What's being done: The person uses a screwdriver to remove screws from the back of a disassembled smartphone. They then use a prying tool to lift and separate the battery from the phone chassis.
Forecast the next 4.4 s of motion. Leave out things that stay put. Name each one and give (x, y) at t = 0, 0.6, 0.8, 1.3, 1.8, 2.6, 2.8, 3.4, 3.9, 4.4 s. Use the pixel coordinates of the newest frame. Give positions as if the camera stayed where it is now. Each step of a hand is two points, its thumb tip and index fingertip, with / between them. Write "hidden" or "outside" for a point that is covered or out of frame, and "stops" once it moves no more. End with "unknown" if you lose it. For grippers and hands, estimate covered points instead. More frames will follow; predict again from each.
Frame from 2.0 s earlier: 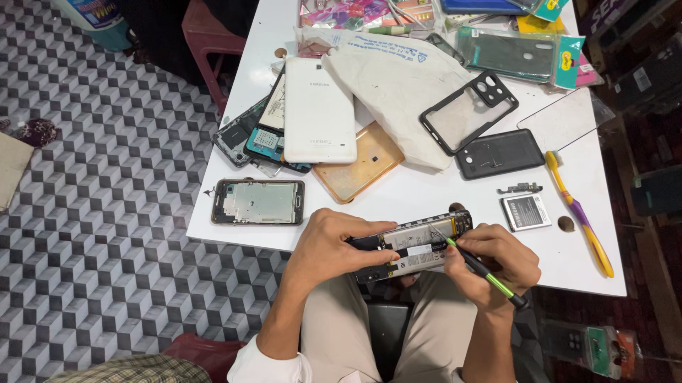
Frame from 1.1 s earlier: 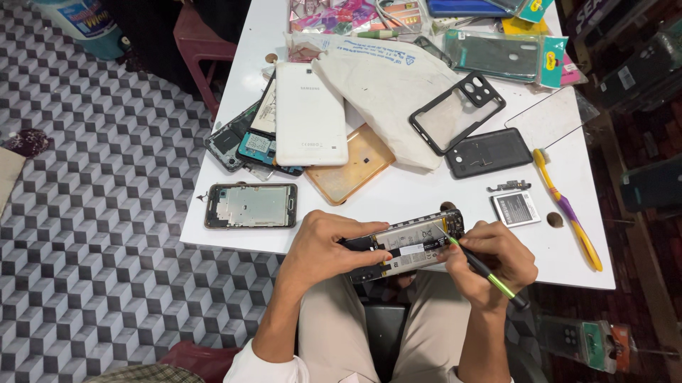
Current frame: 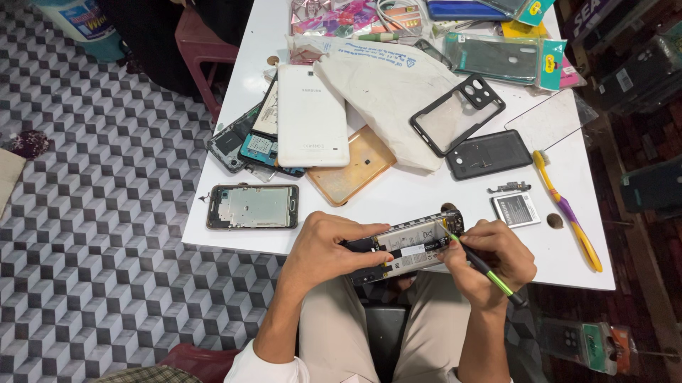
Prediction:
green and black precision screwdriver: (482, 266) (490, 264) (492, 266) (527, 264) (498, 252) (484, 254) (490, 249) (492, 221) (501, 202) (498, 200)
right hand: (455, 239)/(467, 241) (469, 236)/(477, 238) (471, 236)/(480, 239) (544, 243)/(507, 232) (477, 224)/(479, 217) (470, 236)/(471, 219) (470, 223)/(472, 213) (457, 217)/(461, 204) stops

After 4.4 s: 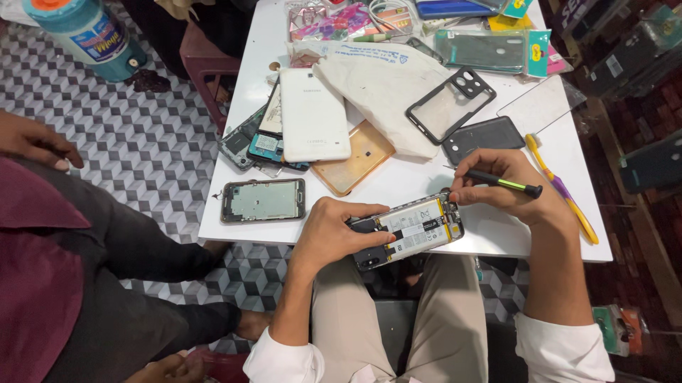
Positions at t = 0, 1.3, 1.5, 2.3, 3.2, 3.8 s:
green and black precision screwdriver: (493, 180) (465, 178) (478, 173) (503, 233) (484, 231) (496, 229)
right hand: (459, 197)/(457, 184) (450, 206)/(437, 194) (452, 195)/(442, 184) (476, 207)/(471, 198) (473, 220)/(463, 209) (479, 230)/(477, 220)

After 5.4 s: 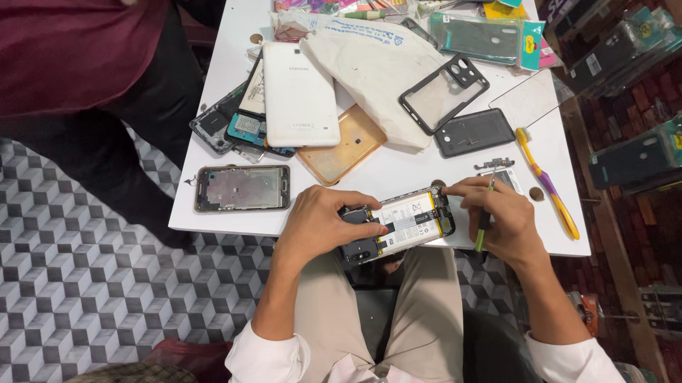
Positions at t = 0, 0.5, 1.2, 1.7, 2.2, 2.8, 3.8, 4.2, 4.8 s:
opened smartphone with exposed battery: (396, 227) (396, 227) (397, 227) (397, 227) (396, 224) (386, 206) stops
green and black precision screwdriver: (484, 220) (485, 221) (467, 229) (472, 228) (507, 204) (468, 204) (475, 194) (488, 187) (490, 187)
left hand: (380, 230)/(374, 205) (380, 231)/(374, 205) (383, 231)/(372, 212) (383, 224)/(375, 198) (380, 225)/(374, 199) (410, 209)/(392, 188) (437, 227)/(424, 195) (436, 228)/(424, 195) (436, 229)/(422, 175)
right hand: (464, 213)/(465, 202) (463, 216)/(467, 208) (460, 222)/(458, 217) (458, 226)/(459, 210) (470, 193)/(483, 187) (444, 200)/(453, 189) (448, 191)/(446, 179) (458, 188)/(455, 182) (461, 186)/(459, 181)

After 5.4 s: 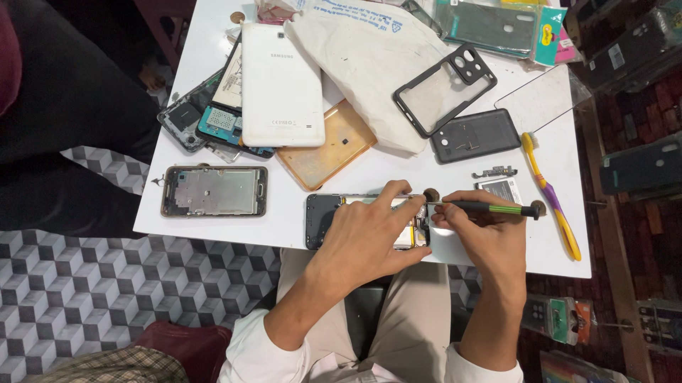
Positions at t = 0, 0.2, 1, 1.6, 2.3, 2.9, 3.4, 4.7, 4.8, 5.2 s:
green and black precision screwdriver: (482, 206) (481, 207) (486, 208) (484, 208) (482, 210) (484, 210) (484, 210) (475, 230) (473, 231) (467, 228)

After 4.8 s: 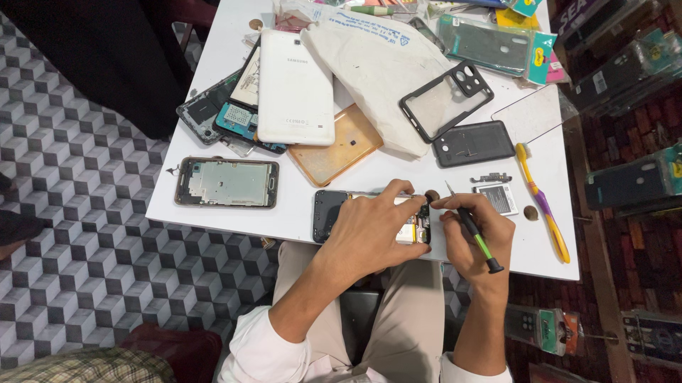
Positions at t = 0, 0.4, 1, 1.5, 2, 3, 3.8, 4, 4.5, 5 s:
green and black precision screwdriver: (472, 229) (466, 226) (463, 226) (459, 225) (455, 226) (480, 226) (481, 222) (477, 220) (470, 229) (473, 232)
right hand: (450, 213)/(451, 204) (443, 213)/(447, 205) (446, 212)/(444, 200) (444, 215)/(441, 201) (442, 217)/(437, 199) (468, 213)/(462, 198) (468, 216)/(464, 198) (458, 213)/(458, 193) (448, 217)/(450, 210) (452, 216)/(450, 215)

